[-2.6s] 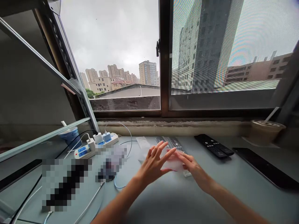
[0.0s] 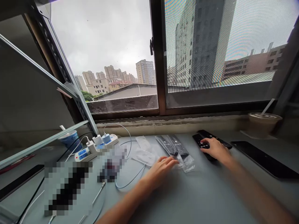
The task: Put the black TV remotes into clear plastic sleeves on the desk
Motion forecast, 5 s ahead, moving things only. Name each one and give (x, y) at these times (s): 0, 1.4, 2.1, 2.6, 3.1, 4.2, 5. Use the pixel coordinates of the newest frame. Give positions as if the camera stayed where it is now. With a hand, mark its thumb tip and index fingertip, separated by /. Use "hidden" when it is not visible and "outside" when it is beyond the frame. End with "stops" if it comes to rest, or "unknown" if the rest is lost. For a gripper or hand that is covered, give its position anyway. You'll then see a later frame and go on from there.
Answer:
black TV remote: (205, 147) (203, 148) (190, 133) (179, 143) (183, 139) (182, 139) (183, 143)
clear plastic sleeve: (149, 159) (137, 157) (148, 150) (141, 160) (136, 158) stops
left hand: (162, 172)/(179, 165) (155, 154)/(160, 152) (129, 146)/(135, 149) (157, 160)/(162, 159) (150, 150)/(154, 150) (157, 151)/(157, 143) (158, 152)/(159, 145)
right hand: (202, 148)/(201, 143) (203, 150)/(203, 142) (196, 136)/(191, 132) (191, 146)/(181, 142) (195, 142)/(184, 143) (193, 141)/(187, 135) (194, 137)/(196, 134)

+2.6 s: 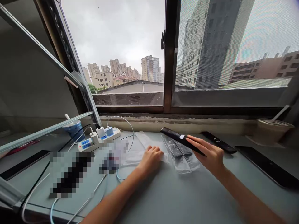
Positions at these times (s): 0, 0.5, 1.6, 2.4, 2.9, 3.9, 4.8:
black TV remote: (183, 141) (188, 138) (186, 138) (187, 143) (190, 145) (186, 148) (171, 160)
left hand: (158, 156)/(163, 156) (152, 146)/(156, 146) (160, 148)/(160, 140) (160, 149)/(162, 142) (164, 152)/(166, 146) (170, 161)/(168, 153) (168, 157)/(167, 154)
right hand: (195, 146)/(185, 141) (200, 142)/(189, 142) (197, 141)/(192, 134) (199, 137)/(201, 135) (203, 136)/(202, 135) (192, 139)/(194, 140) (174, 165)/(166, 151)

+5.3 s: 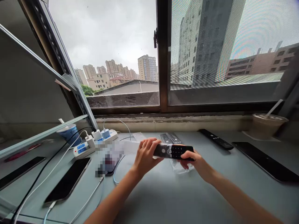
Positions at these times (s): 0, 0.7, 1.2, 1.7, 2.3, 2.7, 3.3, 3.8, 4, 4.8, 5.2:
black TV remote: (170, 151) (164, 147) (161, 149) (161, 152) (161, 152) (157, 152) (155, 156) (153, 157) (153, 157) (157, 153) (157, 150)
clear plastic sleeve: (138, 149) (138, 153) (141, 154) (143, 156) (145, 156) (149, 153) (153, 156) (155, 157) (155, 157) (158, 153) (159, 150)
left hand: (165, 154)/(161, 144) (161, 152)/(157, 142) (164, 155)/(160, 144) (168, 159)/(163, 147) (168, 157)/(163, 147) (166, 158)/(161, 146) (169, 164)/(165, 151) (169, 169)/(166, 154) (169, 171)/(167, 153) (159, 154)/(159, 150) (151, 152)/(153, 151)
right hand: (181, 155)/(176, 155) (183, 140)/(172, 147) (181, 144)/(174, 153) (182, 147)/(183, 161) (180, 147)/(179, 158) (176, 148)/(170, 150) (175, 152)/(171, 146) (173, 156)/(170, 148) (173, 156)/(170, 150) (177, 150)/(176, 160) (175, 152)/(169, 150)

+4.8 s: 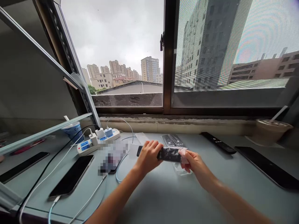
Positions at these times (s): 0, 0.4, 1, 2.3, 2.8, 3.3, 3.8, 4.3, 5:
black TV remote: (159, 154) (159, 151) (155, 157) (162, 155) (192, 136) (191, 144) stops
black TV remote: (218, 143) (218, 143) (218, 143) (218, 143) (218, 143) (218, 143) (217, 142) (219, 144) (212, 145)
clear plastic sleeve: (161, 154) (162, 151) (161, 159) (166, 156) (195, 137) (194, 148) (196, 151) stops
clear plastic sleeve: (142, 138) (142, 138) (142, 138) (142, 138) (142, 138) (142, 138) (142, 138) (153, 150) (150, 152)
left hand: (162, 154)/(162, 151) (154, 152)/(156, 151) (158, 159)/(162, 157) (169, 161)/(174, 150) (164, 161)/(160, 149) (156, 156)/(159, 157) (163, 156)/(165, 155) (151, 160)/(162, 155) (155, 159)/(156, 157)
right hand: (180, 151)/(179, 161) (179, 153)/(172, 151) (173, 159)/(172, 155) (177, 155)/(176, 162) (205, 136)/(211, 145) (196, 148)/(200, 152) (209, 143)/(212, 141) (213, 146)/(214, 143) (209, 149)/(207, 146)

